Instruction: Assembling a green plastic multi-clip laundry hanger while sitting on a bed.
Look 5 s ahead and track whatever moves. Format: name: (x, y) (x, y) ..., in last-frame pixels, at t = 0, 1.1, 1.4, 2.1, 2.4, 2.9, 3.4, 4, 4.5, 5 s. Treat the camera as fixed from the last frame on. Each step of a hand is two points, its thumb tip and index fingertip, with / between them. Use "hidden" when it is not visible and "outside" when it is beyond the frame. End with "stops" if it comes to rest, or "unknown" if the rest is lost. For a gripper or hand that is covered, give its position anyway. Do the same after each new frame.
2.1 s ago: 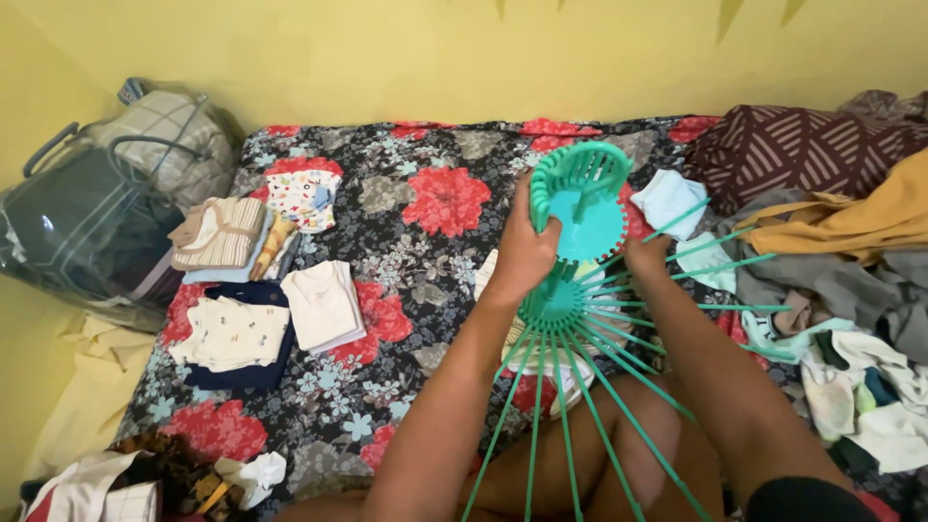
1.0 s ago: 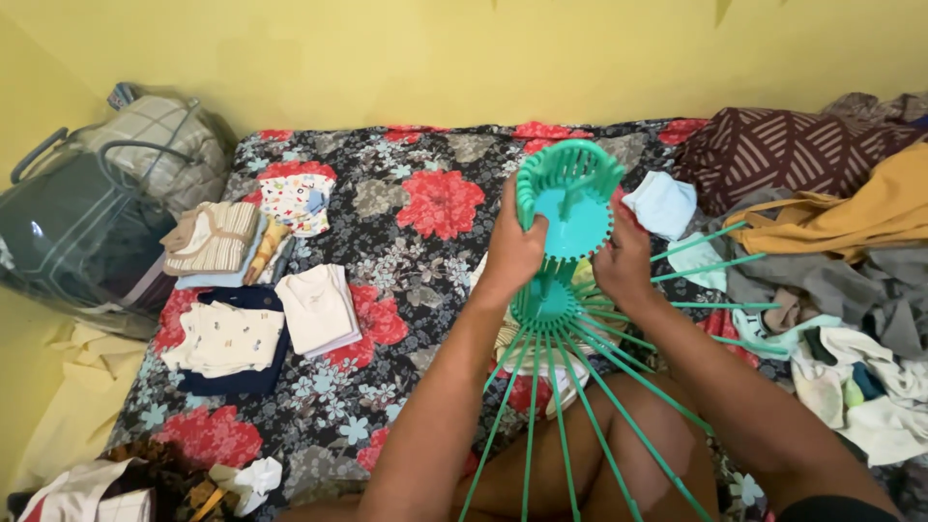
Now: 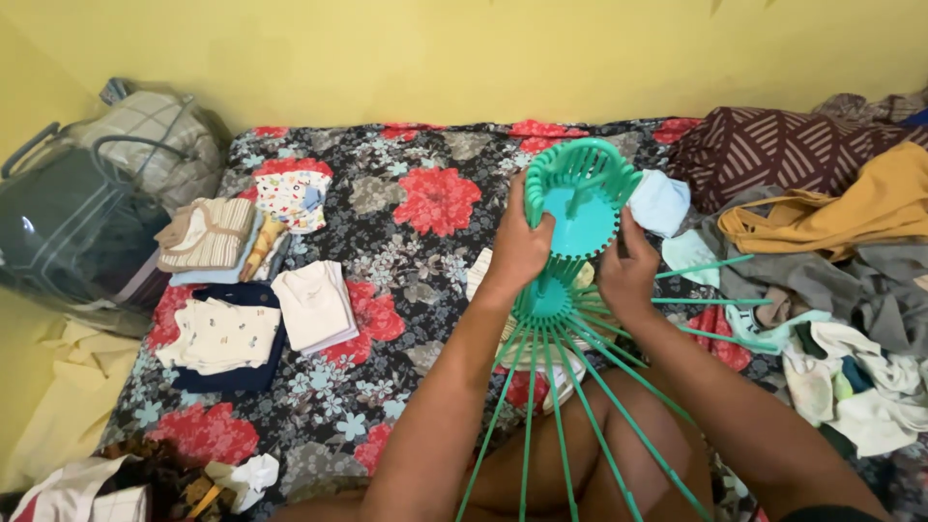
green plastic folding laundry hanger: (561, 258) (538, 258) (483, 235) (454, 233) stops
left hand: (547, 213)/(531, 166) (505, 219)/(486, 174) (445, 202)/(416, 152) (420, 193)/(393, 156) (420, 193)/(394, 156) (419, 197)/(387, 166) (421, 193)/(395, 156) stops
right hand: (607, 236)/(621, 204) (627, 277)/(642, 288) (575, 230)/(584, 221) (500, 179)/(506, 158) (490, 188)/(492, 171) (487, 198)/(483, 177) (554, 223)/(556, 226) (490, 206)/(490, 178) (502, 218)/(515, 188) (555, 211)/(557, 208)

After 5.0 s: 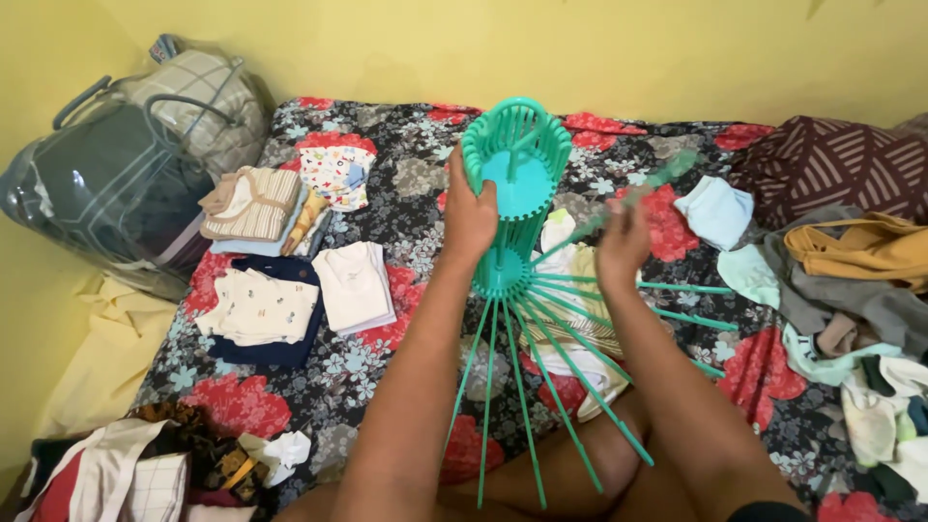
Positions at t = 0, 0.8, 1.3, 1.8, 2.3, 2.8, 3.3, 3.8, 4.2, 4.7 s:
right hand: (616, 207)/(618, 205) (542, 209)/(560, 169) (641, 260)/(670, 289) (549, 212)/(562, 182) (545, 212)/(561, 176) (536, 221)/(565, 173) (651, 314)/(642, 295) (572, 238)/(563, 219) (544, 210)/(547, 176) (542, 213)/(563, 169)

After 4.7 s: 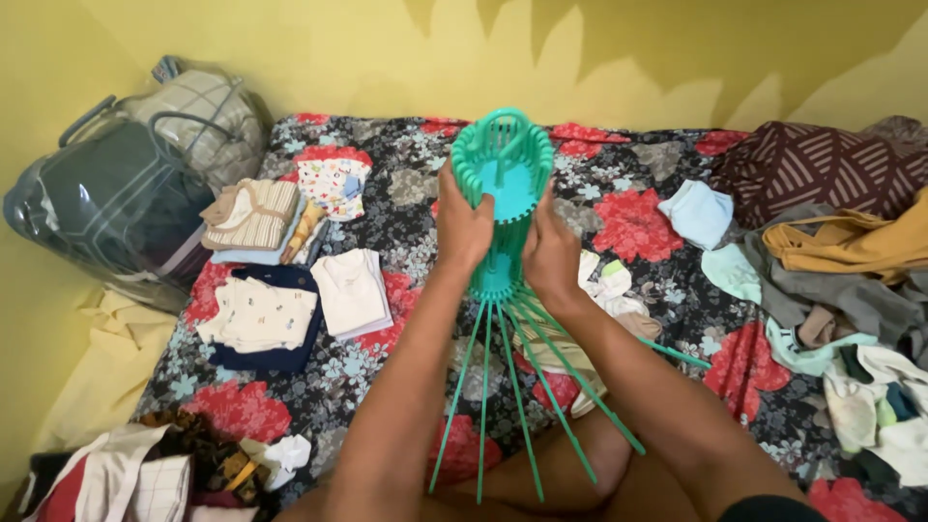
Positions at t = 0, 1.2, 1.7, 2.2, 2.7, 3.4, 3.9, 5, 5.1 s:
right hand: (532, 220)/(551, 178) (527, 233)/(532, 234) (525, 228)/(540, 236) (524, 226)/(539, 235) (560, 323)/(542, 314) (520, 248)/(531, 258) (517, 238)/(532, 241) (536, 296)/(529, 288) (554, 347)/(535, 332)

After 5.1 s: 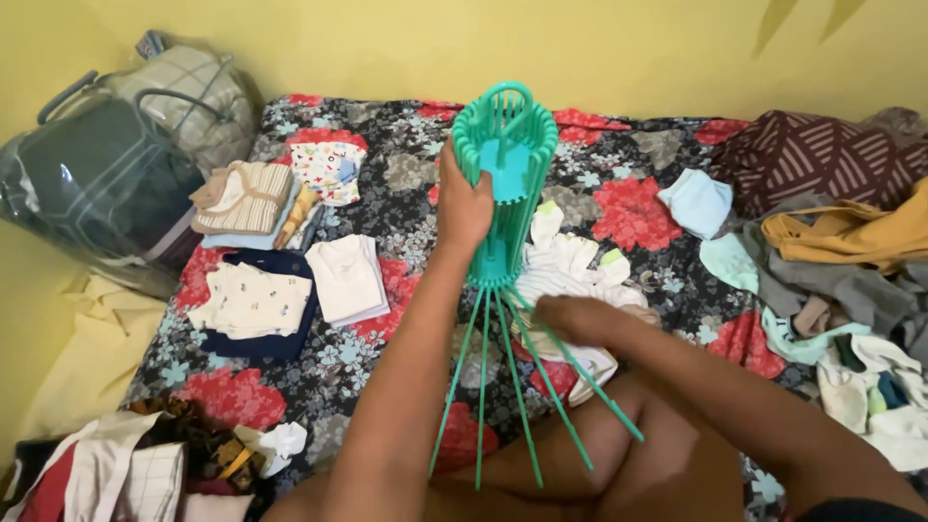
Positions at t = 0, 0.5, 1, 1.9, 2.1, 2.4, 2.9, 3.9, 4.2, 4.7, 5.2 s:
left hand: (484, 172)/(450, 135) (490, 176)/(463, 137) (488, 193)/(446, 149) (532, 218)/(464, 145) (524, 215)/(459, 149) (462, 263)/(439, 226) (530, 380)/(539, 370) (500, 219)/(510, 219) (504, 221)/(507, 219) (455, 350)/(474, 328) (473, 302)/(473, 287)
right hand: (551, 333)/(532, 318) (521, 262)/(522, 251) (517, 229)/(563, 183) (520, 224)/(532, 159) (513, 222)/(526, 162) (499, 233)/(512, 158) (497, 229)/(511, 156) (501, 215)/(526, 163) (502, 210)/(529, 160) stops

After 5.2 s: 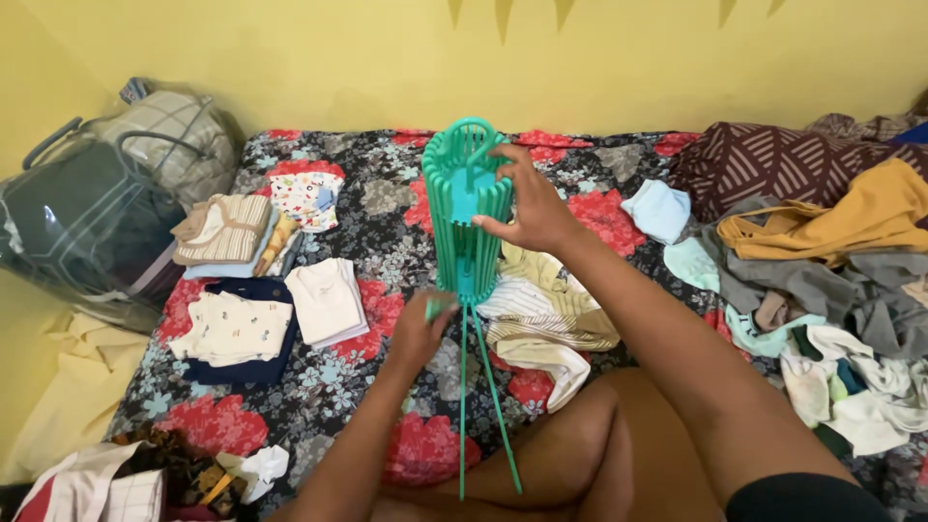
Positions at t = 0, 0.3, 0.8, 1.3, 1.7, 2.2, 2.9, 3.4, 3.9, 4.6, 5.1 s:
left hand: (454, 313)/(454, 299) (460, 245)/(443, 234) (464, 241)/(419, 187) (465, 244)/(423, 177) (465, 240)/(426, 178) (462, 390)/(475, 373) (471, 246)/(432, 220) (469, 236)/(419, 182) (469, 340)/(472, 313) (464, 254)/(465, 243) (477, 374)/(498, 358)

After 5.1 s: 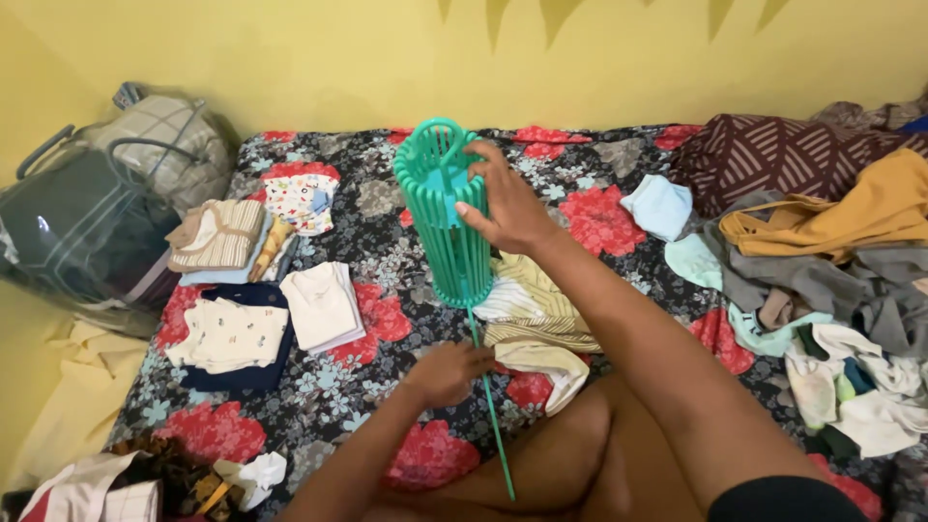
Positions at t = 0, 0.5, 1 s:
left hand: (469, 375)/(491, 358) (483, 417)/(496, 406) (467, 263)/(460, 257)

